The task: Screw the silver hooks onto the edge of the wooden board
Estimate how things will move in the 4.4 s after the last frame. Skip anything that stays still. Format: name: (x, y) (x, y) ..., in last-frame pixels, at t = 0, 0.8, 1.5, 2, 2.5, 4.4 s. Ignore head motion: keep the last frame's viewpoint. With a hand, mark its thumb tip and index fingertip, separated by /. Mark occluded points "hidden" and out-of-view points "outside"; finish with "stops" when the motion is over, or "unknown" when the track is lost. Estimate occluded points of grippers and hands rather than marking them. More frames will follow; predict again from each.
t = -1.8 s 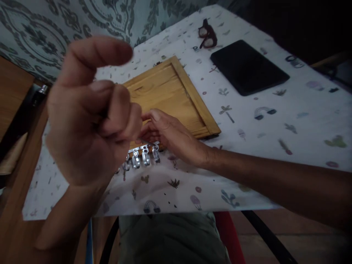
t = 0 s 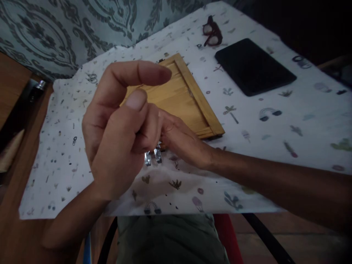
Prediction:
left hand: (139, 92)/(168, 89) (111, 49)/(164, 94) (163, 71)/(194, 93) unknown
right hand: (147, 115)/(153, 131) (150, 110)/(152, 129) (147, 113)/(158, 128) (147, 116)/(151, 135) (151, 107)/(140, 123) (147, 113)/(152, 133)

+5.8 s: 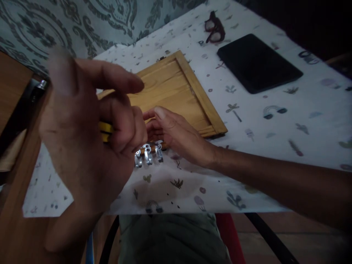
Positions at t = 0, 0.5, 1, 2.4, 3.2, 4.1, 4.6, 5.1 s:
yellow-handled screwdriver: hidden hidden hidden outside (44, 138) (101, 116) (105, 110) (105, 110)
right hand: (153, 104)/(140, 122) (170, 75)/(148, 106) (176, 68)/(159, 100) (152, 97)/(153, 120) (148, 97)/(152, 119) (153, 95)/(153, 118) (151, 92)/(153, 118) (155, 91)/(154, 118)

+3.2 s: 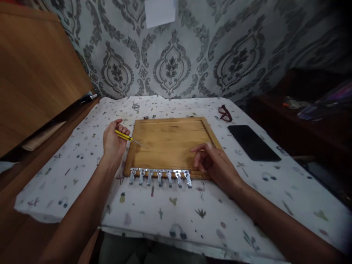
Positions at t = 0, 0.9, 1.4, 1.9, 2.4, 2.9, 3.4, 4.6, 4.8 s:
yellow-handled screwdriver: (128, 139) (144, 135) (149, 132) stops
silver hook: hidden hidden hidden hidden (135, 110) (135, 110) (135, 110) (131, 118) (129, 118)
left hand: (118, 115)/(120, 121) (141, 118)/(141, 118) (134, 112)/(132, 109) (136, 109)/(134, 105) (133, 110)/(130, 107) (133, 114)/(132, 110) (130, 117)/(128, 113) (130, 119)/(128, 115) (128, 120)/(125, 116)
right hand: (204, 141)/(192, 153) (206, 140)/(191, 152) (207, 139)/(191, 152) (206, 138)/(190, 152) (205, 138)/(190, 152) (204, 140)/(191, 153) (202, 140)/(189, 153) (199, 142)/(189, 155) (195, 146)/(187, 156)

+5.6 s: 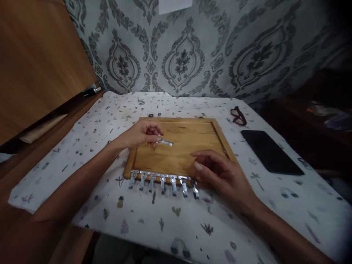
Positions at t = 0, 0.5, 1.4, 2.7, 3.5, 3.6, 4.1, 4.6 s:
silver hook: (165, 142) (185, 165) (211, 181) (213, 189) stops
left hand: (163, 141)/(160, 137) (181, 160)/(177, 156) (198, 172)/(198, 169) (200, 182)/(195, 184) (205, 189)/(203, 184) (203, 190)/(202, 183) (216, 207)/(201, 184) (211, 200)/(199, 186)
right hand: (193, 164)/(190, 158) (191, 175)/(188, 170) (209, 194)/(209, 198) (209, 196)/(209, 206) (210, 197)/(211, 206) (210, 197)/(211, 205) (210, 197)/(210, 206) (222, 192)/(214, 187)

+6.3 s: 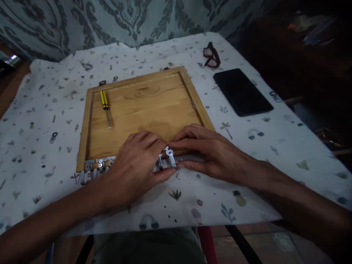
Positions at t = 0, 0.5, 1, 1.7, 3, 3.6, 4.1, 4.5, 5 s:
right hand: (176, 164)/(165, 149) (177, 159)/(168, 147) (181, 160)/(179, 158) (182, 158)/(176, 155) (181, 157)/(175, 155) (180, 157)/(175, 155) (180, 156)/(174, 153) (179, 157)/(177, 157) (181, 159)/(177, 157)

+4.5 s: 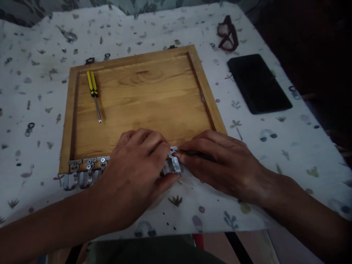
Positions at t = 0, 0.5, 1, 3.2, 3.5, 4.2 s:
left hand: (174, 171)/(168, 157) (173, 174)/(166, 157) (144, 138)/(158, 141) (66, 60)/(59, 54) (67, 57)/(61, 52) (63, 52)/(55, 48)

